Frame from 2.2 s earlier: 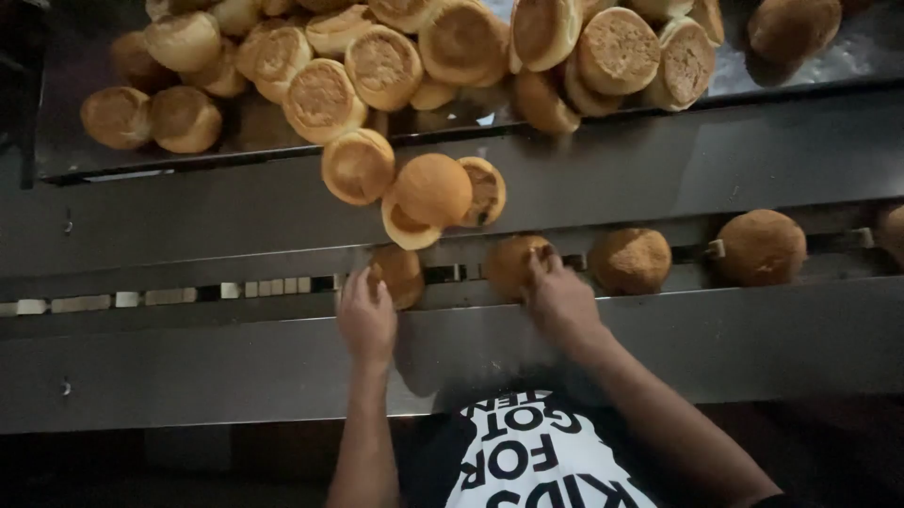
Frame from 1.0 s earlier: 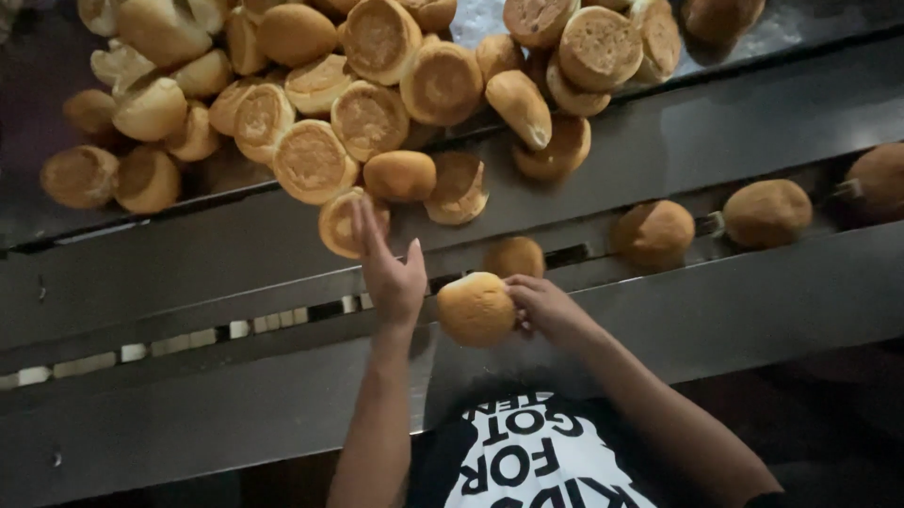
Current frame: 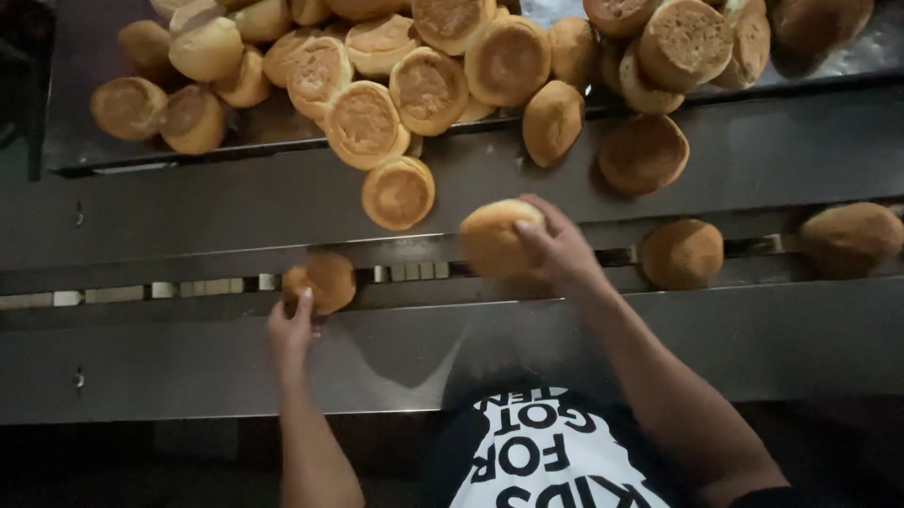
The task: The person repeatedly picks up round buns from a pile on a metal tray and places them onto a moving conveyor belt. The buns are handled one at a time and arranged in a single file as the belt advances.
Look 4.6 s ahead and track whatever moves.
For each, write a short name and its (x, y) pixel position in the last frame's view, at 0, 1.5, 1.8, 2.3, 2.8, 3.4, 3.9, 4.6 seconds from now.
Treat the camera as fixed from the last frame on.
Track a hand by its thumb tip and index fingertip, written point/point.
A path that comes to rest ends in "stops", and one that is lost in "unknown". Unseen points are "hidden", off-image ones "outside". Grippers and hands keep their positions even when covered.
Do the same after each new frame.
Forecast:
round bun: (322, 282) (864, 246) stops
round bun: (501, 237) outside stops
round bun: (398, 193) (336, 254) (283, 275) (384, 270) outside stops
round bun: (552, 121) (584, 199) (502, 239) (706, 263) stops
round bun: (643, 154) (643, 154) (643, 154) (643, 154) (645, 176) (597, 212) outside outside
round bun: (571, 51) (571, 51) (571, 51) (571, 51) (571, 51) (476, 156) (312, 287) (404, 253)
left hand: (310, 288)/(285, 304) (330, 275)/(291, 241) (295, 283)/(257, 264) (389, 303)/(383, 283) (496, 270)/(481, 230) (486, 179)/(457, 144) (306, 300)/(269, 286) (396, 240)/(395, 218)
right hand: (518, 228)/(525, 196) (585, 179)/(569, 181) (493, 246)/(509, 197) (565, 188)/(607, 132) (547, 193)/(544, 172) (580, 215)/(584, 215) (486, 276)/(497, 239) (607, 124)/(682, 44)

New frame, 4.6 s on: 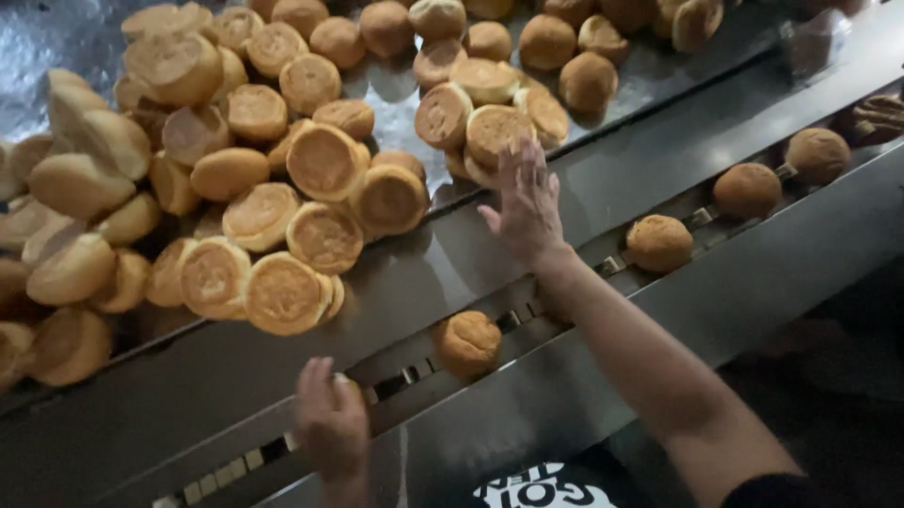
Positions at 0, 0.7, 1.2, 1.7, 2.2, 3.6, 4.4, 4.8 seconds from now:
round bun: (346, 402) (425, 360) (492, 337) (591, 303) (591, 303) (591, 303) hidden hidden
round bun: hidden hidden (498, 215) (450, 350) (366, 431) (512, 348) (422, 413) (657, 296)
round bun: (499, 135) (488, 127) (535, 158) (522, 339) (545, 340) (637, 247) (719, 225) (719, 225)
round bun: hidden hidden hidden (450, 316) (450, 316) (450, 316) (539, 255) (468, 347)
round bun: hidden hidden hidden (423, 314) (423, 314) (423, 314) (496, 269) (436, 370)
left hand: (336, 382)/(327, 362) (443, 391)/(434, 368) (448, 329)/(487, 301) (348, 352)/(352, 346) (249, 428)/(245, 416) (474, 391)/(437, 348) (380, 432)/(327, 411) (433, 416)/(371, 367)
right hand: (479, 211)/(505, 143) (471, 172)/(504, 125) (540, 182)/(503, 184) (532, 318)/(521, 333) (561, 325)/(550, 338) (609, 274)/(602, 262) (533, 262)/(526, 232) (466, 359)/(462, 313)

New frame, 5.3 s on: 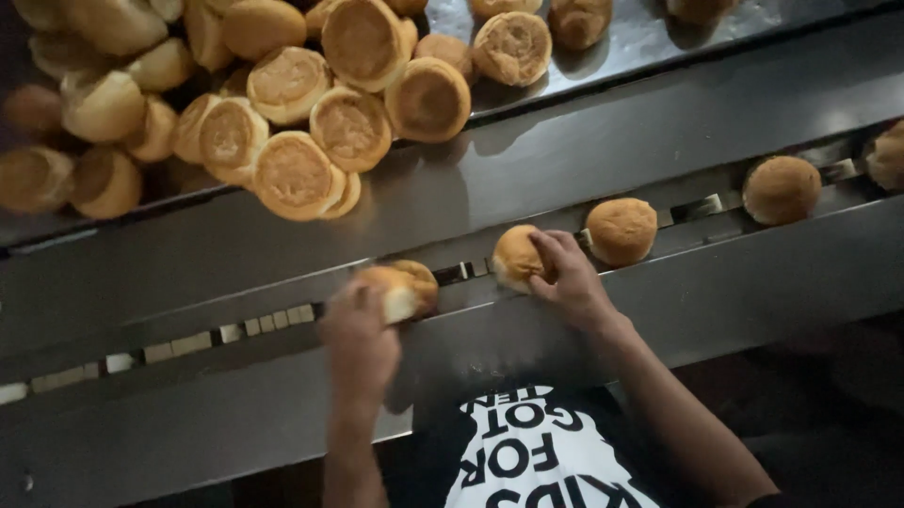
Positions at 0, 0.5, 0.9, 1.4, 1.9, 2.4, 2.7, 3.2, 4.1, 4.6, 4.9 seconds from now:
round bun: (520, 257) (817, 198) (817, 198) (817, 198) (817, 198) (817, 198) (817, 198) (817, 198) hidden hidden hidden
round bun: (384, 292) (318, 281) (545, 259) (545, 259) (545, 259) (545, 259) (545, 259) (545, 259) (545, 259) (545, 259) hidden
round bun: (366, 42) (366, 42) (420, 64) (535, 196) (511, 351) (421, 284) (835, 202) stops
round bun: (428, 100) (428, 100) (464, 128) (494, 159) (407, 312) (327, 305) (656, 231) stops
round bun: (297, 176) (297, 176) (297, 176) (297, 176) (297, 176) (297, 176) (338, 184) (386, 229) (313, 194) (302, 190) (342, 274)
round bun: (350, 128) (350, 128) (350, 128) (350, 128) (350, 128) (350, 128) (350, 128) (451, 181) (535, 197) (501, 270) (762, 219)
round bun: (288, 85) (288, 85) (288, 85) (288, 85) (288, 85) (288, 85) (288, 85) (396, 142) (415, 171) (360, 120) (425, 217)
round bun: (232, 140) (232, 140) (232, 140) (232, 140) (232, 140) (232, 140) (232, 140) (324, 191) hidden hidden (320, 194)
left hand: (382, 331)/(383, 289) (357, 301)/(335, 277) (383, 238)/(325, 195) (405, 228)/(363, 173) (410, 337)/(412, 295) (350, 287)/(316, 265) (338, 185)/(327, 197) (382, 236)/(364, 224) (313, 180)/(298, 154) (275, 197)/(257, 172) (325, 272)/(295, 242)
right hand: (531, 282)/(532, 231) (495, 237)/(491, 186) (438, 160)/(426, 128) (542, 180)/(542, 167) (506, 312)/(465, 307) (471, 291)/(470, 259) (460, 292)/(460, 246) (447, 282)/(468, 204) (561, 194)/(549, 206) (500, 258)/(512, 244) (481, 286)/(496, 223)

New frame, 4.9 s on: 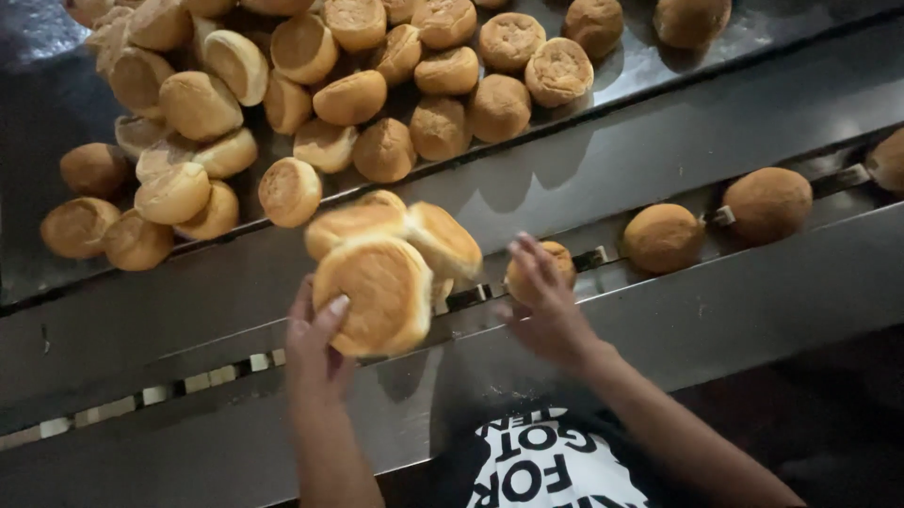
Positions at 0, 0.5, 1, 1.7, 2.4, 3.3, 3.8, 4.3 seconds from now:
round bun: (371, 295) (355, 323) (519, 183) (519, 183) (519, 183) (502, 222) (413, 304) (595, 251)
round bun: (444, 240) (527, 288) (521, 286) (848, 154) (848, 154) (848, 154) (848, 154) hidden
round bun: (353, 226) (345, 253) (557, 126) (557, 126) (557, 126) (560, 172) (536, 249) (533, 182)
round bun: (412, 284) (412, 284) (424, 267) (471, 311) (621, 243) (755, 177) stops
round bun: hidden (379, 221) (379, 221) (451, 263) (486, 238) (629, 205) stops
left hand: (351, 299)/(323, 273) (323, 316)/(322, 279) (457, 296)/(425, 251) (442, 278)/(467, 285) (454, 263)/(446, 243) (483, 265)/(474, 223) (399, 312)/(379, 318) (446, 192)/(424, 155)
right hand: (498, 308)/(508, 247) (547, 272)/(543, 245) (520, 277)/(532, 254) (504, 337)/(478, 260) (626, 286)/(628, 231) (535, 225)/(531, 202) (547, 252)/(547, 251) (552, 228)/(556, 215)

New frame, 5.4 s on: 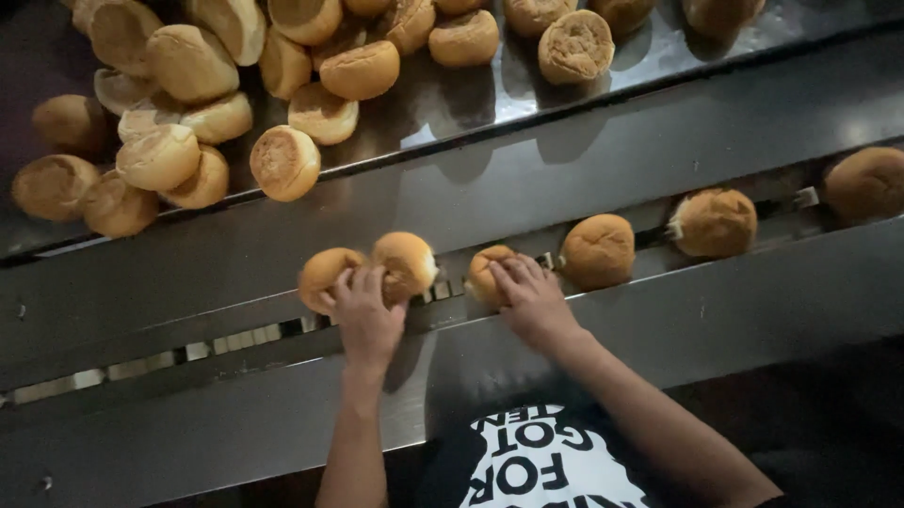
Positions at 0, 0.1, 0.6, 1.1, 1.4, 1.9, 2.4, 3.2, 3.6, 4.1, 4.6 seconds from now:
round bun: (493, 272) (506, 272) (670, 234) (670, 234) (670, 234) (670, 234) (670, 234) (670, 234) (670, 234) hidden hidden
round bun: (403, 264) (430, 289) (483, 282) (493, 278) (532, 260) (578, 220) stops
round bun: (332, 279) (356, 288) (384, 275) (388, 309) (515, 249) stops
round bun: hidden hidden hidden outside outside outside (455, 165) (475, 328) (493, 326) (718, 317) (718, 317)
round bun: hidden hidden hidden (406, 16) (406, 16) outside (404, 180) (441, 348) (416, 378) (455, 363) (482, 318)
round bun: (360, 69) (360, 69) (360, 69) (360, 69) (360, 69) (343, 41) (343, 208) (368, 361) (382, 420) (362, 394) (340, 365)
left hand: (401, 304)/(384, 271) (423, 330)/(411, 291) (399, 302)/(379, 258) (399, 335)/(366, 289) (397, 234)/(365, 197) (398, 26)/(403, 17) (402, 228)/(394, 203) (438, 384)/(434, 359) (394, 403)/(399, 385) (446, 366)/(445, 343) (306, 320)/(316, 329)
right hand: (501, 312)/(491, 264) (500, 317)/(502, 266) (471, 303)/(460, 273) (499, 307)/(488, 271) (526, 298)/(514, 273) (538, 266)/(530, 244) (481, 249)/(475, 213) (516, 314)/(486, 277) (522, 308)/(517, 300) (476, 352)/(456, 299) (494, 293)/(504, 275)

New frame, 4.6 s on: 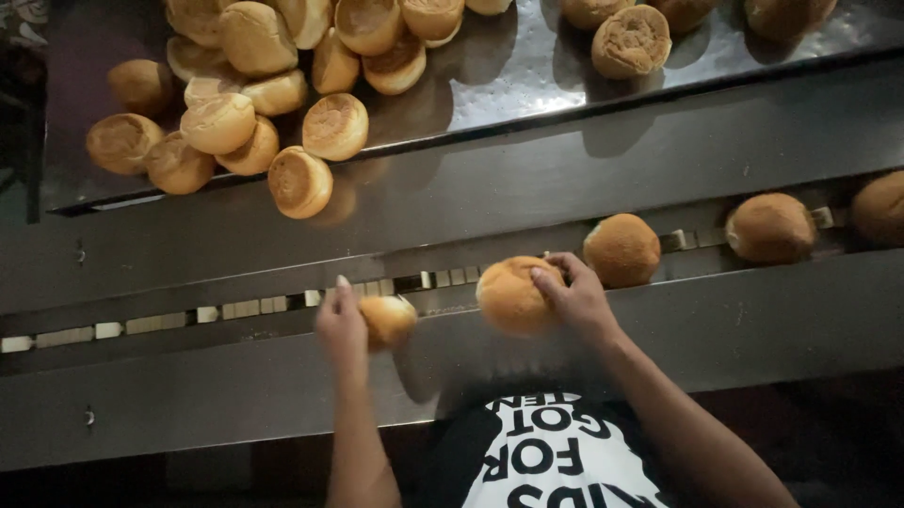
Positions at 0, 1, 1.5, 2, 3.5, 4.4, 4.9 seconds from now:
round bun: (518, 295) (579, 259) (743, 217) (743, 217) (743, 217) hidden hidden
round bun: (384, 320) (603, 240) (603, 240) (603, 240) (603, 240) hidden hidden
round bun: (335, 127) (386, 158) (480, 208) (483, 260) (528, 259) hidden hidden
round bun: (299, 182) (317, 192) (414, 232) (353, 277) hidden hidden hidden
round bun: hidden (211, 123) (211, 123) (211, 123) (269, 136) (449, 311) (462, 355)
round bun: hidden hidden hidden hidden hidden (498, 255) (620, 246)
pair of joined buns: hidden hidden hidden hidden (224, 88) (426, 216) (489, 245)
left hand: (346, 284)/(352, 296) (366, 199)/(370, 175) (461, 259)/(457, 217) (337, 277)/(326, 246) (303, 134)/(315, 132) (443, 312)/(446, 281) (457, 355)/(464, 322)
right hand: (529, 276)/(539, 261) (586, 283)/(591, 245) (488, 247)/(477, 201) (487, 245)/(502, 229) (586, 322)/(592, 291) (511, 271)/(500, 230) (642, 226)/(643, 215)

